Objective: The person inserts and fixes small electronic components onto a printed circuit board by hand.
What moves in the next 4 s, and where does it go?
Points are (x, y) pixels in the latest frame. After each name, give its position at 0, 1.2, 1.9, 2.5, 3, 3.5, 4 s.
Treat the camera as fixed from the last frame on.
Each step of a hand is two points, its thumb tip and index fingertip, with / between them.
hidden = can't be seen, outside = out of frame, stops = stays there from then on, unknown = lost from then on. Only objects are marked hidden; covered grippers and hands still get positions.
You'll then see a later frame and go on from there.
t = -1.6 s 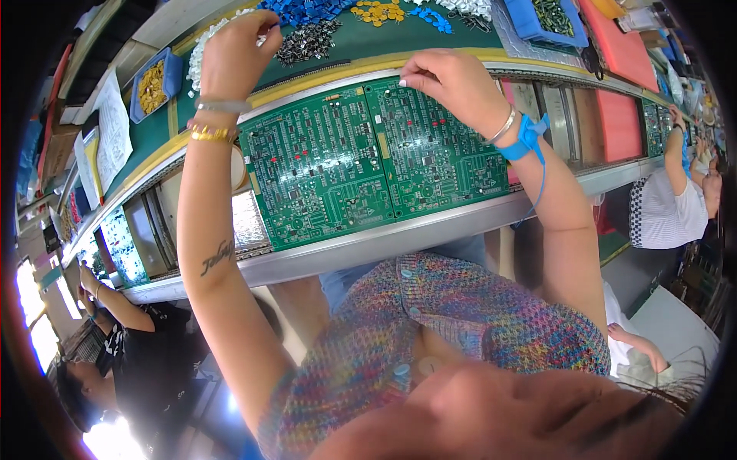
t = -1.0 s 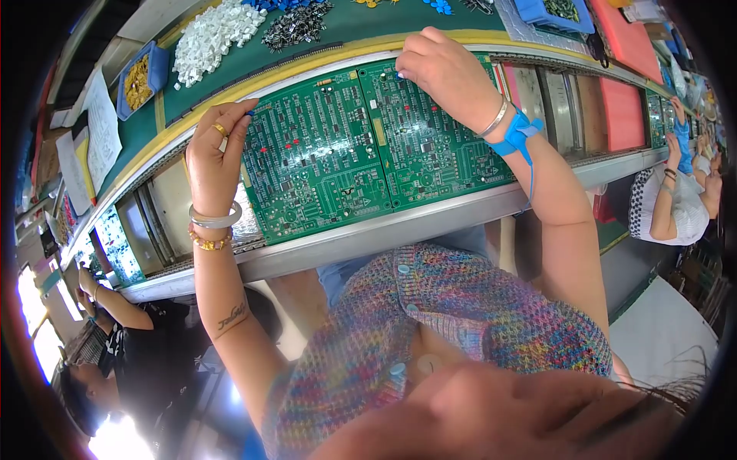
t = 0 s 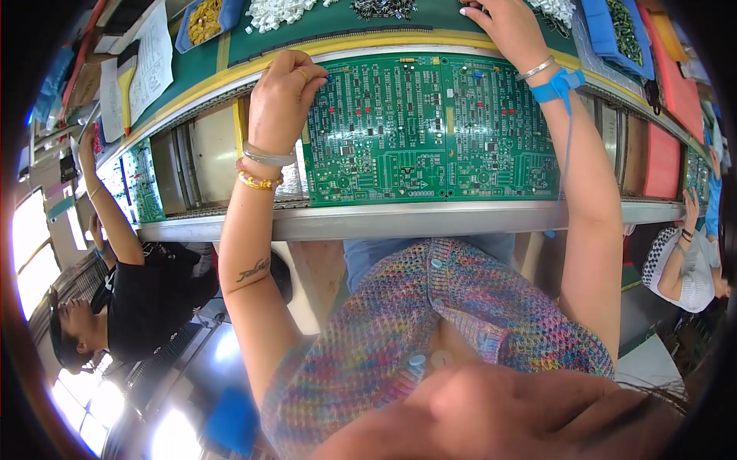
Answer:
small black capacitor: hidden (500, 108) (487, 163) (476, 179) hidden hidden hidden
small black capacitor: hidden hidden hidden (397, 114) (334, 183) (335, 170) (334, 167)
left hand: (323, 80)/(321, 73) (468, 14)/(459, 4) (473, 18)/(466, 11) (394, 114)/(384, 107) (330, 186)/(323, 183) (334, 173)/(328, 174) (332, 169)/(326, 173)
right hand: (469, 12)/(470, 2) (504, 111)/(508, 107) (491, 167)/(496, 171) (483, 160)/(495, 165) outside (472, 46)/(471, 37) (495, 98)/(493, 87)

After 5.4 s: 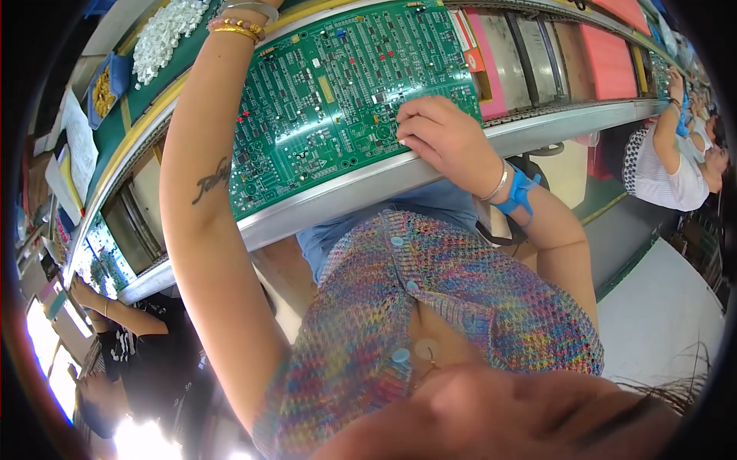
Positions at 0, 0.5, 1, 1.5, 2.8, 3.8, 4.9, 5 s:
small yellow disc component: (398, 120) (384, 124) (388, 145) stops
small blue component: hidden hidden hidden hidden (417, 76) (448, 88) (462, 101) (462, 101)
left hand: outside outside (290, 13)/(291, 7) (257, 204)/(252, 198) outside outside (317, 150)/(314, 142) (313, 152)/(312, 145)
right hand: (409, 141)/(406, 134) (399, 143)/(398, 138) (403, 37)/(392, 25) outside (429, 77)/(431, 66) (458, 100)/(456, 92) outside outside

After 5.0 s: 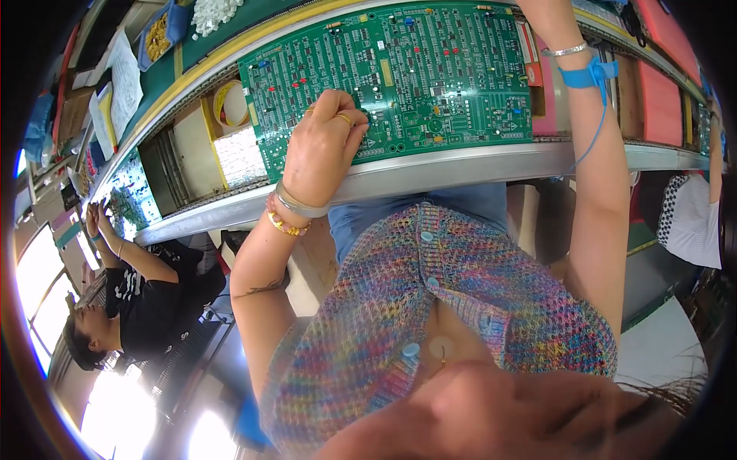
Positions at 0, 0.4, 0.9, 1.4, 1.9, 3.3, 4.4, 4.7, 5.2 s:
white plastic connector: hidden hidden hidden hidden hidden hidden (524, 62) (549, 122) (531, 114)
left hand: (364, 129)/(364, 121) (365, 126)/(364, 119) (396, 95)/(387, 84) outside outside (369, 154)/(372, 146) outside outside outside
right hand: outside outside (517, 46)/(515, 35) (545, 140)/(547, 132) (533, 130)/(533, 124) outside (527, 68)/(522, 51) (551, 127)/(551, 111) (534, 120)/(533, 110)

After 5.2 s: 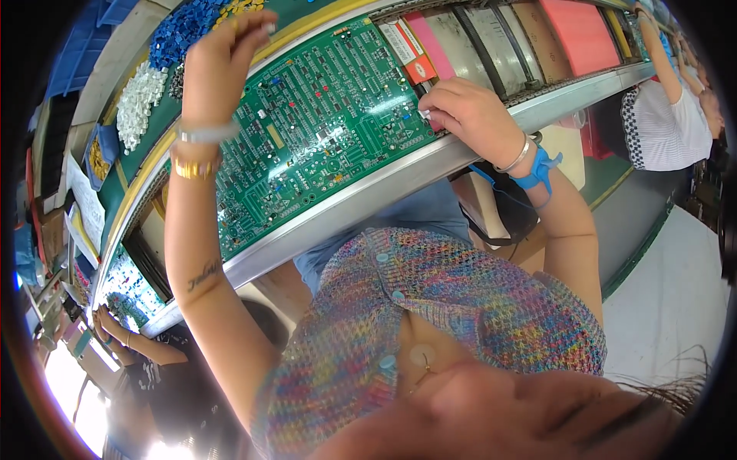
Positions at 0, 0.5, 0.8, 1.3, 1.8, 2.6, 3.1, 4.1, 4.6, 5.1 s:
white plastic connector: (269, 28) (277, 191) (286, 192) stops
black multi-pin chip: hidden hidden hidden hidden (226, 71) (356, 218) (355, 215) (352, 166) (371, 86) (370, 88)
left hand: (265, 36)/(267, 22) (279, 198)/(278, 185) (291, 197)/(288, 186) (290, 195)/(292, 182) (225, 84)/(224, 70) (355, 227)/(346, 219) (351, 220)/(347, 218) (331, 177)/(348, 161) (349, 89)/(368, 82) (349, 90)/(368, 82)
right hand: (434, 116)/(429, 108) (418, 187)/(406, 177) (380, 250)/(368, 245) (378, 248)/(364, 244) (375, 238)/(362, 233) (363, 227)/(360, 208) (367, 215)/(377, 209) (372, 201)/(371, 169) (370, 196)/(365, 166) (371, 195)/(363, 169)

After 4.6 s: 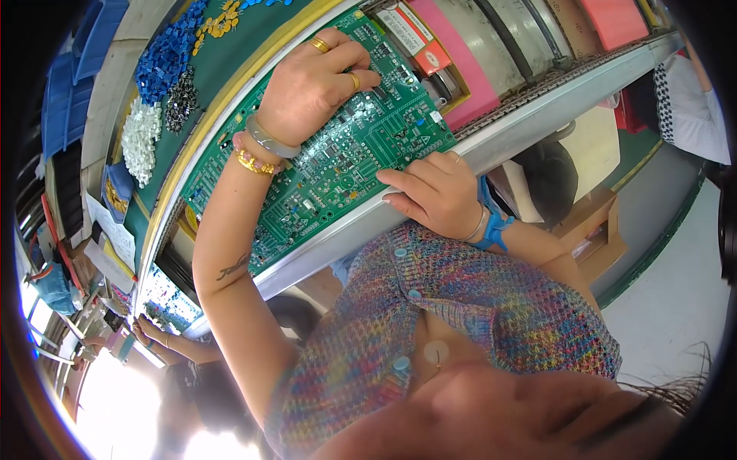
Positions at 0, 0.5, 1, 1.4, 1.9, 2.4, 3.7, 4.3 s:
black multi-pin chip: hidden hidden hidden (200, 111) (344, 243) (353, 236) (349, 238) (271, 167)
left hand: (355, 90)/(374, 81) (353, 93)/(373, 81) (303, 105)/(312, 93) (203, 118)/(197, 108) (345, 246)/(332, 243) (356, 243)/(342, 241) (339, 246)/(332, 239) (255, 184)/(265, 169)
right hand: (391, 201)/(382, 174) (391, 200)/(380, 177) (393, 201)/(378, 186) (393, 192)/(380, 178) (357, 249)/(345, 234) (367, 247)/(354, 232) (364, 237)/(351, 231) (357, 233)/(335, 208)

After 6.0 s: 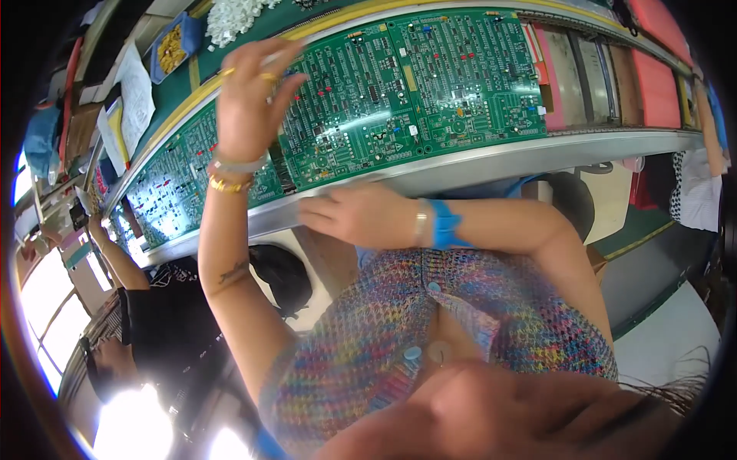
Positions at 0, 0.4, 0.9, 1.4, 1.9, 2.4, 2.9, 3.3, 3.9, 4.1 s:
green circuit board panel: (403, 87) (404, 81) (570, 65) (622, 77) stops
green circuit board panel: (181, 187) (192, 163) (210, 147) (302, 105) (307, 110) (328, 105) stops
black multi-pin chip: hidden hidden hidden hidden (318, 5) (424, 185) (420, 184) (416, 185) (457, 164) (483, 74)
left hand: (302, 76)/(303, 44) (159, 202)/(149, 220) (186, 208)/(177, 211) (261, 199)/(238, 189) (290, 192)/(277, 179) (420, 193)/(412, 184) (414, 191)/(409, 186) (411, 192)/(404, 188) (426, 171)/(453, 152) (457, 77)/(477, 69)
right hand: (338, 225)/(313, 210) (315, 201)/(304, 186) (487, 145)/(485, 118) (474, 68)/(470, 45) (329, 21)/(330, 13) (430, 194)/(431, 181) (430, 191)/(443, 183) (428, 190)/(443, 185) (456, 177)/(466, 156) (468, 166)/(480, 138)

